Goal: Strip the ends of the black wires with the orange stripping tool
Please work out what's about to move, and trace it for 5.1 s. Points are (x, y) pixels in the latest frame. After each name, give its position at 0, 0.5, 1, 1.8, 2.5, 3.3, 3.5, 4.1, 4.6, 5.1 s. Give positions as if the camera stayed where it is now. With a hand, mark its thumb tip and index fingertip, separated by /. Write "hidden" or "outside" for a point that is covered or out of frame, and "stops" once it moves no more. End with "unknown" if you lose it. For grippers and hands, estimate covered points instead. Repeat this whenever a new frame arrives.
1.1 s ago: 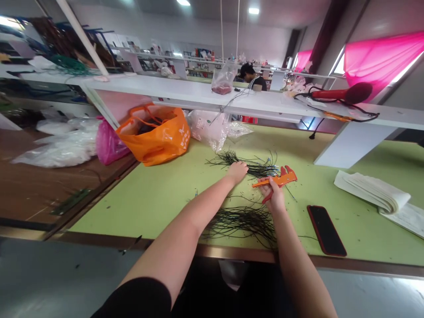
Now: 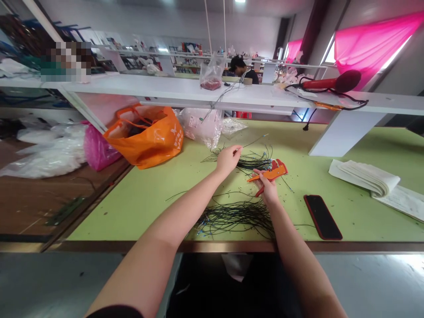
orange wire stripping tool: (272, 173) (254, 183) (253, 187) (259, 181) (258, 184) (246, 190) (247, 190) (246, 189) (246, 188) (252, 184)
black wire with blue tip: (242, 148) (193, 157) (190, 183) (203, 180) (197, 187) (190, 189) (191, 190) (192, 190) (192, 190) (197, 185)
left hand: (243, 150)/(243, 150) (198, 158)/(200, 160) (217, 183)/(226, 180) (230, 173)/(236, 187) (231, 178)/(234, 192) (224, 173)/(223, 190) (225, 173)/(224, 190) (226, 173)/(225, 190) (222, 173)/(227, 188) (219, 168)/(222, 186)
right hand: (259, 173)/(261, 174) (240, 194)/(240, 192) (244, 200)/(241, 199) (248, 188)/(244, 183) (244, 186)/(243, 189) (246, 195)/(239, 208) (246, 195)/(239, 208) (243, 193)/(241, 207) (243, 192)/(241, 207) (258, 188)/(246, 204)

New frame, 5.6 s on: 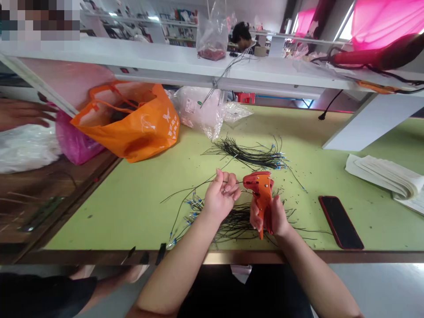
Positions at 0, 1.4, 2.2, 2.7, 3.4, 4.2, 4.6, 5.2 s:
orange wire stripping tool: (263, 191) (294, 182) (257, 189) (260, 191) (263, 191) (263, 192) (279, 183) (305, 184)
black wire with blue tip: (195, 188) (175, 186) (209, 208) (211, 219) (212, 217) (212, 217) (213, 214) (209, 221)
left hand: (223, 165)/(221, 188) (196, 157)/(200, 183) (235, 195)/(240, 214) (245, 206)/(248, 222) (244, 205)/(249, 224) (246, 206)/(248, 225) (241, 203)/(247, 223) (234, 193)/(236, 214)
right hand: (278, 195)/(256, 213) (303, 187)/(282, 192) (259, 199)/(249, 206) (260, 198)/(253, 208) (260, 198)/(255, 208) (260, 199)/(257, 210) (266, 191)/(262, 195) (280, 190)/(282, 190)

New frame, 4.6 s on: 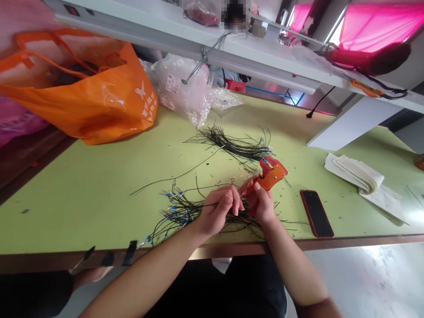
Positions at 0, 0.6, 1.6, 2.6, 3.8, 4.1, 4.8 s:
orange wire stripping tool: (268, 177) (293, 179) (271, 176) (274, 174) (256, 184) (261, 184) (263, 180)
black wire with blue tip: (195, 208) (191, 216) hidden hidden hidden hidden hidden
black wire with blue tip: (182, 175) (182, 175) (182, 175) (203, 142) (166, 175) (164, 181) (195, 203)
left hand: (228, 197)/(234, 217) (221, 186)/(222, 208) (237, 216)/(238, 201) (193, 115)/(188, 116) (126, 177)/(123, 180) (134, 185)/(133, 187) (237, 177)/(230, 182)
right hand: (255, 184)/(249, 188) (269, 184)/(271, 184) (258, 179)/(256, 177) (262, 177)/(259, 176) (242, 199)/(239, 192) (248, 194)/(246, 192) (256, 187)/(247, 188)

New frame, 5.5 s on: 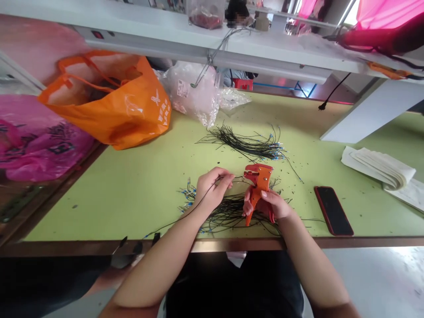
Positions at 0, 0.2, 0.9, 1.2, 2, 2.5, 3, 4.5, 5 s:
orange wire stripping tool: (260, 182) (256, 186) (256, 186) (256, 187) (256, 183) (302, 170) (260, 178) (261, 181) (264, 183)
black wire with blue tip: (195, 208) (195, 207) (195, 209) (195, 208) (193, 197) (163, 190) (209, 222) (209, 227) (209, 226)
left hand: (234, 174)/(230, 179) (234, 174)/(231, 179) (235, 174)/(233, 181) (236, 175)/(233, 181) (229, 166)/(228, 184) (188, 147)/(195, 171) (236, 181)/(228, 196) (245, 189)/(240, 203) (246, 190)/(238, 204)
right hand: (261, 193)/(247, 200) (257, 198)/(244, 205) (253, 196)/(247, 205) (252, 196)/(249, 207) (261, 195)/(250, 206) (323, 170)/(295, 179) (261, 188)/(247, 189) (255, 189)/(249, 196) (256, 192)/(253, 194)

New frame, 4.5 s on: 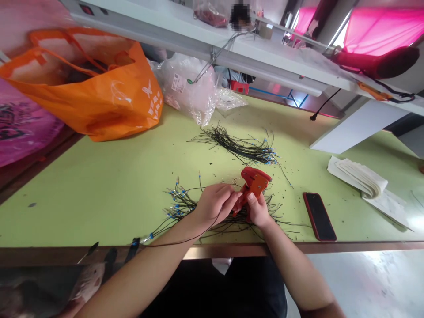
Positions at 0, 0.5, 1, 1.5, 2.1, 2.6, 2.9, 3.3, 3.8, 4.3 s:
orange wire stripping tool: (255, 185) (258, 188) (273, 183) (290, 184) (319, 184) (320, 182) (309, 178) (305, 177) (292, 176) (287, 173)
black wire with blue tip: (202, 234) (203, 233) (198, 223) (198, 205) hidden hidden hidden hidden hidden hidden
black wire with blue tip: hidden hidden hidden hidden hidden hidden hidden hidden (240, 138) (242, 128)
left hand: (239, 193)/(233, 208) (240, 194)/(231, 209) (231, 187)/(227, 206) (240, 183)/(233, 203) (263, 206)/(261, 233) (242, 203)/(242, 190) (246, 167)/(245, 169) (249, 163)/(247, 166) (243, 124)/(241, 125) (241, 104)/(241, 108)
right hand: (249, 194)/(242, 200) (250, 197)/(245, 199) (256, 194)/(253, 190) (269, 187)/(268, 188) (309, 185)/(302, 184) (314, 181)/(308, 182) (304, 176)/(298, 177) (301, 175)/(294, 176) (284, 176)/(278, 176) (280, 175)/(274, 175)

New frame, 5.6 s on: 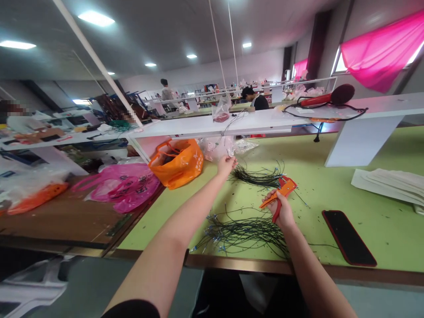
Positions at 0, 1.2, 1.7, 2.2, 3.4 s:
orange wire stripping tool: (283, 191) (285, 190) (284, 190) (276, 192) (267, 199)
black wire with blue tip: (235, 163) (252, 181) (247, 161) (216, 141) (225, 196)
left hand: (236, 156)/(234, 159) (250, 184)/(250, 185) (245, 162)/(246, 162) (217, 139)/(220, 143) (247, 197)/(250, 199)
right hand: (276, 192)/(274, 193) (279, 190)/(276, 193) (279, 189)/(277, 193) (268, 194)/(266, 193) (261, 206)/(259, 210)

